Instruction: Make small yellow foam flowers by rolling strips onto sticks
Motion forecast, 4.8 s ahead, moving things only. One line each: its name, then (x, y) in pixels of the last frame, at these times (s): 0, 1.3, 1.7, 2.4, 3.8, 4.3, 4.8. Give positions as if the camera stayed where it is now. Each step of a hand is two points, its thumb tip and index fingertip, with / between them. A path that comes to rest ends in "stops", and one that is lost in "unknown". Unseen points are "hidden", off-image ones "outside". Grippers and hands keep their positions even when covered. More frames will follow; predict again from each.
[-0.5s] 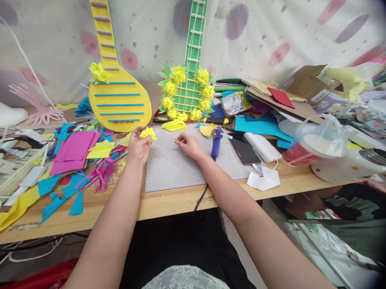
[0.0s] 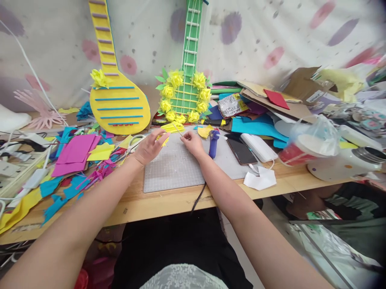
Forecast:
folded yellow foam piece: (101, 152) (101, 152) (101, 152) (101, 152) (101, 152) (107, 151) (128, 148)
left hand: (161, 142)/(168, 134) (172, 148)/(173, 136) (155, 132)/(163, 135) (169, 144)/(164, 131) (114, 148)/(114, 133) (103, 155)/(109, 142) unknown

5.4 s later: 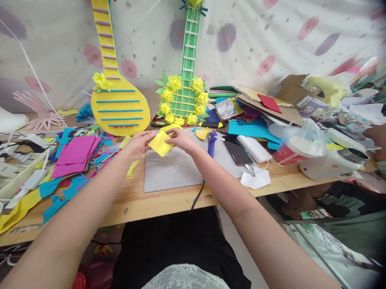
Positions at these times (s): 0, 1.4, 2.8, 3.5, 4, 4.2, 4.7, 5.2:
folded yellow foam piece: (161, 144) (111, 138) (145, 143) (161, 145) (152, 142) (155, 144) stops
white-handled scissors: hidden (132, 147) (169, 141) (173, 137) (186, 149) (183, 150) stops
left hand: (157, 134)/(157, 134) (111, 139)/(109, 136) (146, 142)/(141, 136) (164, 151)/(160, 143) (154, 146)/(150, 139) (158, 148)/(154, 141) stops
right hand: (166, 141)/(164, 135) (142, 144)/(138, 144) (167, 147)/(168, 144) (164, 145)/(168, 141) (183, 156)/(189, 159) (179, 157)/(186, 161) stops

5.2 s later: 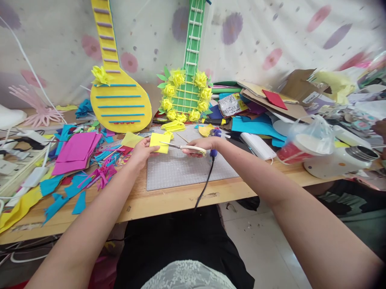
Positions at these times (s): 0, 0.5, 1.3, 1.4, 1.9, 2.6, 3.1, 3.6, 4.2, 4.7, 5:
folded yellow foam piece: (160, 143) (160, 144) (165, 146) (165, 146) (166, 147) (167, 147) (163, 150) (163, 152) (163, 148) (163, 145) (164, 148)
left hand: (161, 147)/(157, 140) (162, 148)/(158, 141) (166, 152)/(161, 142) (167, 152)/(162, 142) (168, 151)/(163, 143) (170, 152)/(164, 143) (163, 152)/(159, 144) (162, 153)/(160, 145) (162, 151)/(162, 142) (164, 150)/(160, 138) (165, 146)/(163, 140)

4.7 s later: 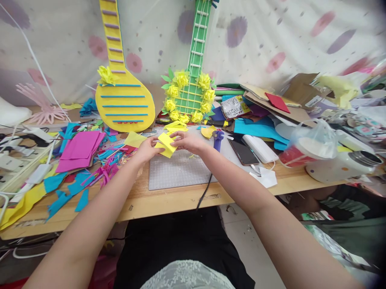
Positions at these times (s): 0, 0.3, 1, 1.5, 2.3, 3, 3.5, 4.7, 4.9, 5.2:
folded yellow foam piece: (166, 145) (167, 148) (167, 150) (165, 139) (166, 139) (163, 140) (157, 137) (151, 129) stops
white-handled scissors: hidden hidden (198, 145) (198, 145) (198, 145) (198, 145) (191, 143) (172, 142) stops
left hand: (167, 150)/(163, 138) (168, 146)/(166, 140) (166, 148)/(166, 141) (164, 141)/(160, 135) (168, 145)/(166, 142) (165, 142)/(162, 141) (159, 139)/(158, 139) (154, 132)/(153, 130) stops
right hand: (171, 145)/(170, 138) (170, 151)/(168, 144) (171, 152)/(168, 144) (170, 145)/(171, 142) (170, 144)/(169, 143) (172, 142)/(172, 141) (195, 146)/(197, 142) (163, 142)/(169, 150) stops

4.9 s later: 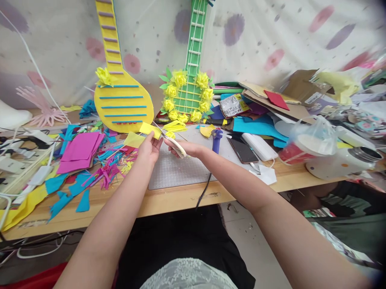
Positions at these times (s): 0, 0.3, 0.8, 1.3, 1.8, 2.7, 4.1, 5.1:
folded yellow foam piece: (150, 130) (151, 131) (152, 135) (153, 137) (155, 138) (158, 139) (157, 134) (159, 137)
white-handled scissors: (171, 142) (172, 142) (173, 144) (175, 145) (178, 147) (178, 147) (173, 142) (175, 133)
left hand: (154, 132)/(153, 131) (154, 133)/(154, 132) (156, 137)/(154, 136) (157, 139)/(154, 137) (157, 141)/(156, 140) (161, 142)/(161, 141) (162, 137)/(161, 137) (166, 137)/(164, 136)
right hand: (162, 141)/(169, 150) (163, 142)/(171, 150) (165, 145)/(174, 152) (167, 148)/(178, 155) (170, 151)/(181, 156) (171, 151)/(180, 155) (166, 134)/(165, 145) (169, 138)/(175, 135)

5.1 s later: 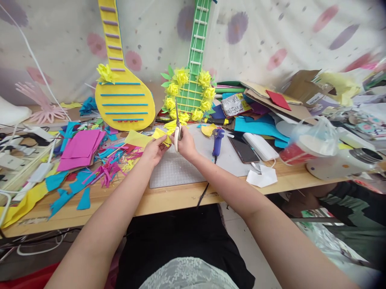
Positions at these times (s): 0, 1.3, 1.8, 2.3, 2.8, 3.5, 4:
white-handled scissors: (177, 132) (167, 148) (169, 149) (169, 150) (171, 150) (180, 144) (179, 144)
left hand: (167, 136)/(165, 135) (153, 136)/(156, 136) (154, 139)/(158, 136) (155, 139)/(159, 136) (155, 140)/(158, 141) (161, 135)/(158, 133) (162, 137)/(159, 136)
right hand: (170, 136)/(176, 134) (160, 154)/(171, 150) (162, 154)/(172, 151) (164, 151)/(173, 152) (166, 151)/(176, 153) (173, 148)/(179, 153) (171, 148)/(179, 152)

